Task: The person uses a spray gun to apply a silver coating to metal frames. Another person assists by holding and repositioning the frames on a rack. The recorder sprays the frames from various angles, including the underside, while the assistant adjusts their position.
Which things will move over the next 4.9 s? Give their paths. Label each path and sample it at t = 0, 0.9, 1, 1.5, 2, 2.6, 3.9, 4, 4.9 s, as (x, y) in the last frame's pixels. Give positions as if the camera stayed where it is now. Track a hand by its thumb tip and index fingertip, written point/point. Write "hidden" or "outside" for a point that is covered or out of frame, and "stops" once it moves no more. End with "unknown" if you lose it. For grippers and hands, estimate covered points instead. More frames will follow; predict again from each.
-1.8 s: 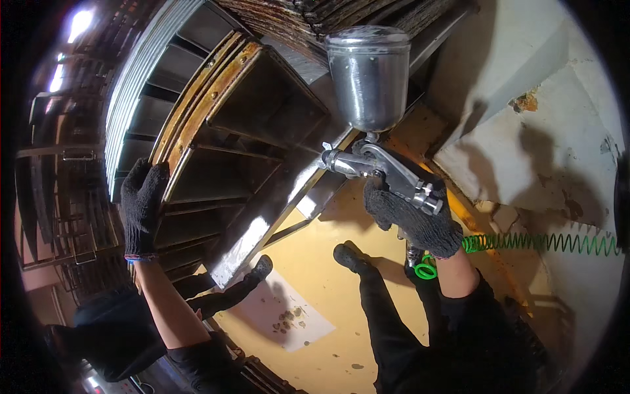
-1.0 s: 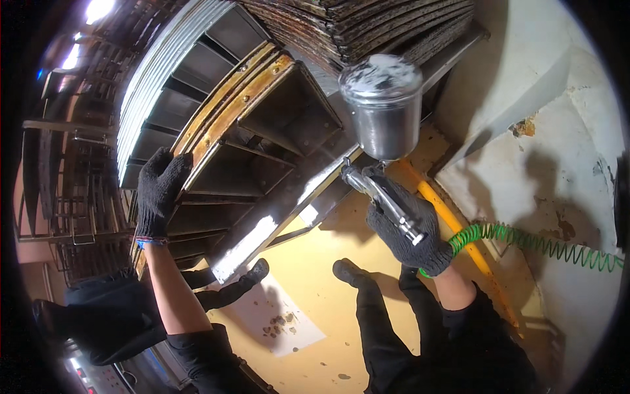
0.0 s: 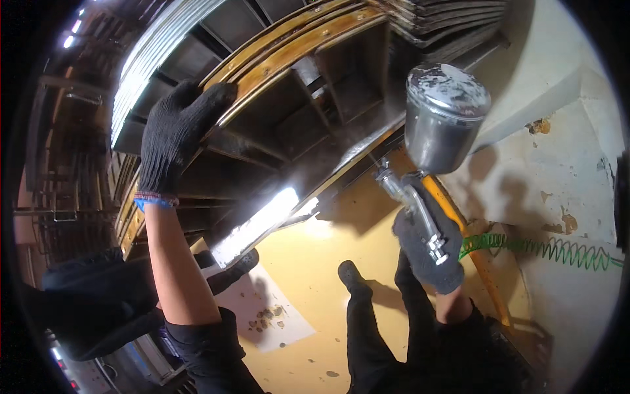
metal spray gun with cup: (415, 179) (333, 189) (337, 190) (377, 186) (367, 184) (369, 175) (387, 192) (385, 199) (267, 260)
rusty brown loaf pan frames: (258, 123) (229, 151) (227, 154) (230, 157) (251, 135) (251, 127) (250, 135) (246, 135) (209, 179)
left hand: (226, 90)/(209, 91) (238, 89)/(224, 80) (235, 85)/(222, 90) (247, 63)/(234, 102) (213, 87)/(209, 73) (209, 103)/(205, 85) (212, 84)/(212, 81) (218, 96)/(210, 78) (158, 168)/(163, 159)
right hand: (405, 226)/(404, 190) (313, 239)/(318, 198) (328, 238)/(326, 198) (379, 216)/(359, 203) (368, 223)/(354, 188) (371, 203)/(357, 182) (385, 236)/(375, 198) (374, 241)/(374, 200) (282, 298)/(259, 266)

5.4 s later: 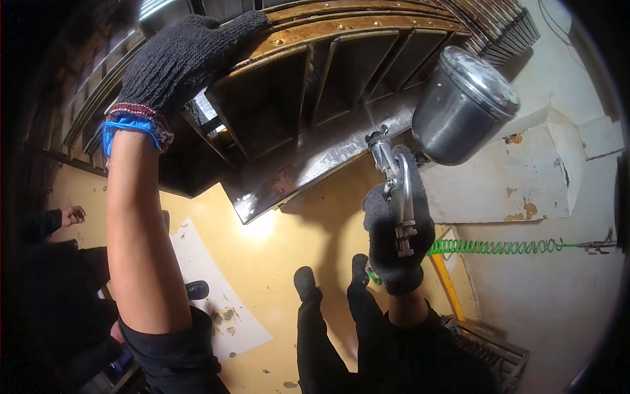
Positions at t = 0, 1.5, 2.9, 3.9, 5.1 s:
metal spray gun with cup: (408, 165) (408, 156) (411, 173) (385, 180) (347, 179)
rusty brown loaf pan frames: (290, 89) (302, 76) (329, 68) (269, 90) (251, 104)
left hand: (256, 32)/(216, 46) (198, 39)/(184, 51) (217, 35)/(197, 47) (225, 38)/(185, 84) (233, 20)/(180, 90)
right hand: (371, 210)/(371, 190) (415, 197)/(390, 171) (404, 208)/(407, 172) (347, 242)/(353, 231) (323, 227)/(323, 219)

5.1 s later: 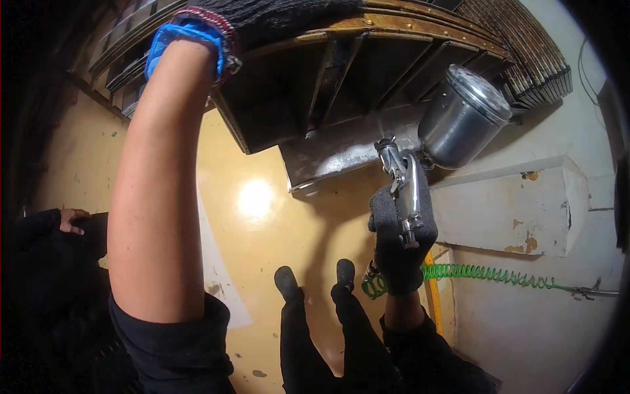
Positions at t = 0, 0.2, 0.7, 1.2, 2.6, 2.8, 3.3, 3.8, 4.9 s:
metal spray gun with cup: (413, 167) (411, 170) (406, 168) (416, 158) (412, 206) (405, 220) (403, 204) (379, 201) (350, 201)
rusty brown loaf pan frames: (369, 69) (380, 69) (370, 71) (390, 60) (397, 75) (404, 69) (375, 73) (371, 75) (388, 67)
left hand: outside/(299, 28) outside/(291, 32) (290, 3)/(260, 6) outside/(263, 10) (334, 6)/(277, 13) (345, 6)/(283, 10) outside/(289, 15) outside/(303, 8) outside/(292, 17)
right hand: (381, 207)/(381, 199) (388, 203)/(386, 203) (404, 200)/(393, 174) (415, 196)/(403, 160) (391, 247)/(397, 209) (395, 270)/(378, 227) (334, 281)/(344, 248) (328, 249)/(340, 220) (331, 244)/(330, 229)

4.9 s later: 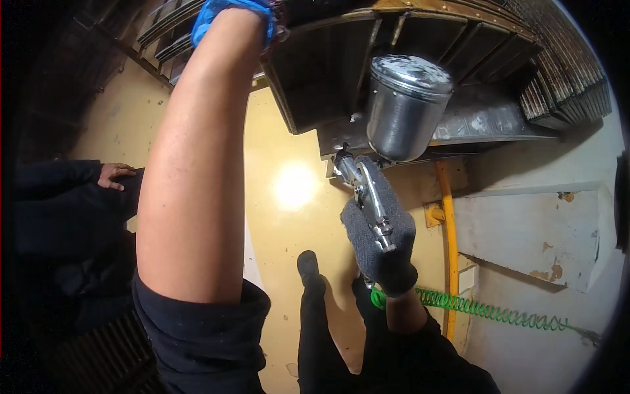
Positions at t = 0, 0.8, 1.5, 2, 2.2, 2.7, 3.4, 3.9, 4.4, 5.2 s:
metal spray gun with cup: (376, 172) (395, 162) (405, 173) (388, 198) (395, 197) (389, 207) (540, 277) (553, 248) (578, 174) (555, 108)
rusty brown loaf pan frames: (418, 41) (436, 25) (415, 29) (428, 45) (435, 44) (426, 44) hidden hidden hidden hidden
shiny silver loaf pan frames: outside outside outside outside outside outside outside outside outside (405, 85)
left hand: outside outside outside outside/(324, 12) outside outside unknown
right hand: (350, 213)/(351, 198) (388, 213)/(383, 157) (403, 229)/(392, 178) (373, 242)/(368, 205) (390, 249)/(371, 204) (376, 251)/(381, 208) (517, 309)/(528, 283) (538, 273)/(550, 246) (562, 180)/(566, 164) (551, 122)/(552, 105)

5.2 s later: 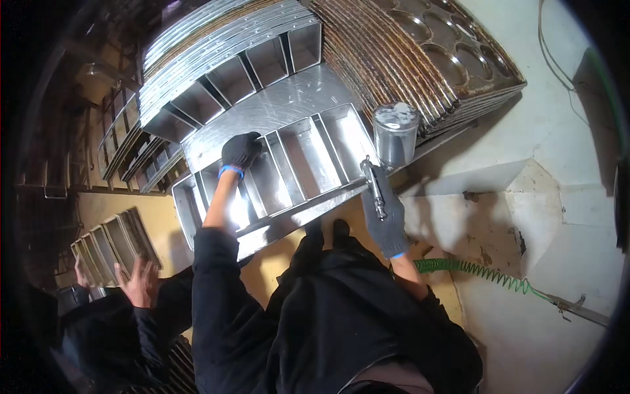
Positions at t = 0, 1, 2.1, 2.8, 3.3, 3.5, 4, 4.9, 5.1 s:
metal spray gun with cup: (379, 169) (349, 161) (282, 195) (240, 220) (208, 233) (201, 239) (209, 229) (378, 216) (403, 200)
shiny silver loaf pan frames: (278, 172) (268, 177) (268, 176) (252, 190) (248, 189) (245, 191) (251, 185) (259, 178) (268, 181)
left hand: (258, 146)/(256, 137) (184, 220)/(176, 213) (202, 217)/(190, 207) (206, 216)/(191, 201) (206, 215)/(190, 200) (207, 215)/(191, 199) (202, 214)/(189, 203) (226, 156)/(227, 152) (230, 183)/(229, 183)
right hand: (369, 192)/(374, 169) (347, 185)/(343, 161) (282, 216)/(280, 193) (238, 239)/(236, 218) (211, 252)/(205, 230) (205, 254)/(197, 234) (211, 247)/(204, 226) (369, 239)/(376, 214) (387, 221)/(391, 199)

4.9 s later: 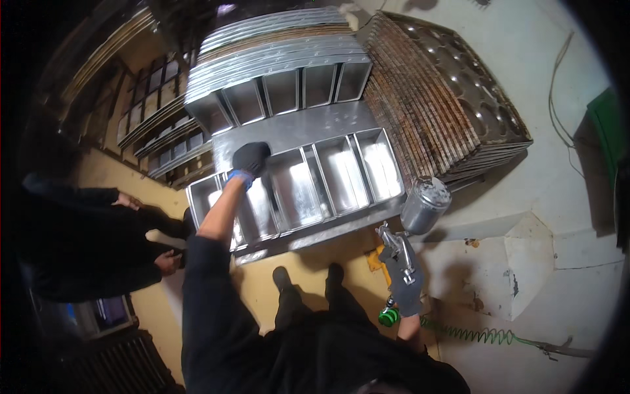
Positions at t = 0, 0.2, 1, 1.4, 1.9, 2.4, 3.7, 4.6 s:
metal spray gun with cup: (404, 239) (425, 231) (422, 210) (419, 212) (410, 221) (402, 225) (399, 232) (416, 230)
shiny silver loaf pan frames: (295, 187) (312, 188) (325, 189) (322, 190) (323, 191) (328, 190) (330, 178) (331, 181)
left hand: (266, 159)/(267, 156) (273, 180)/(272, 181) (311, 180)/(315, 144) (306, 174)/(308, 141) (308, 176)/(312, 143) (306, 183)/(308, 142) (308, 188)/(305, 143) (303, 191)/(309, 147)
right hand: (392, 259)/(402, 238) (409, 247)/(414, 229) (402, 228)/(415, 211) (407, 231)/(411, 217) (406, 239)/(399, 226) (386, 242)/(398, 222) (392, 255)/(397, 235) (406, 250)/(418, 229)

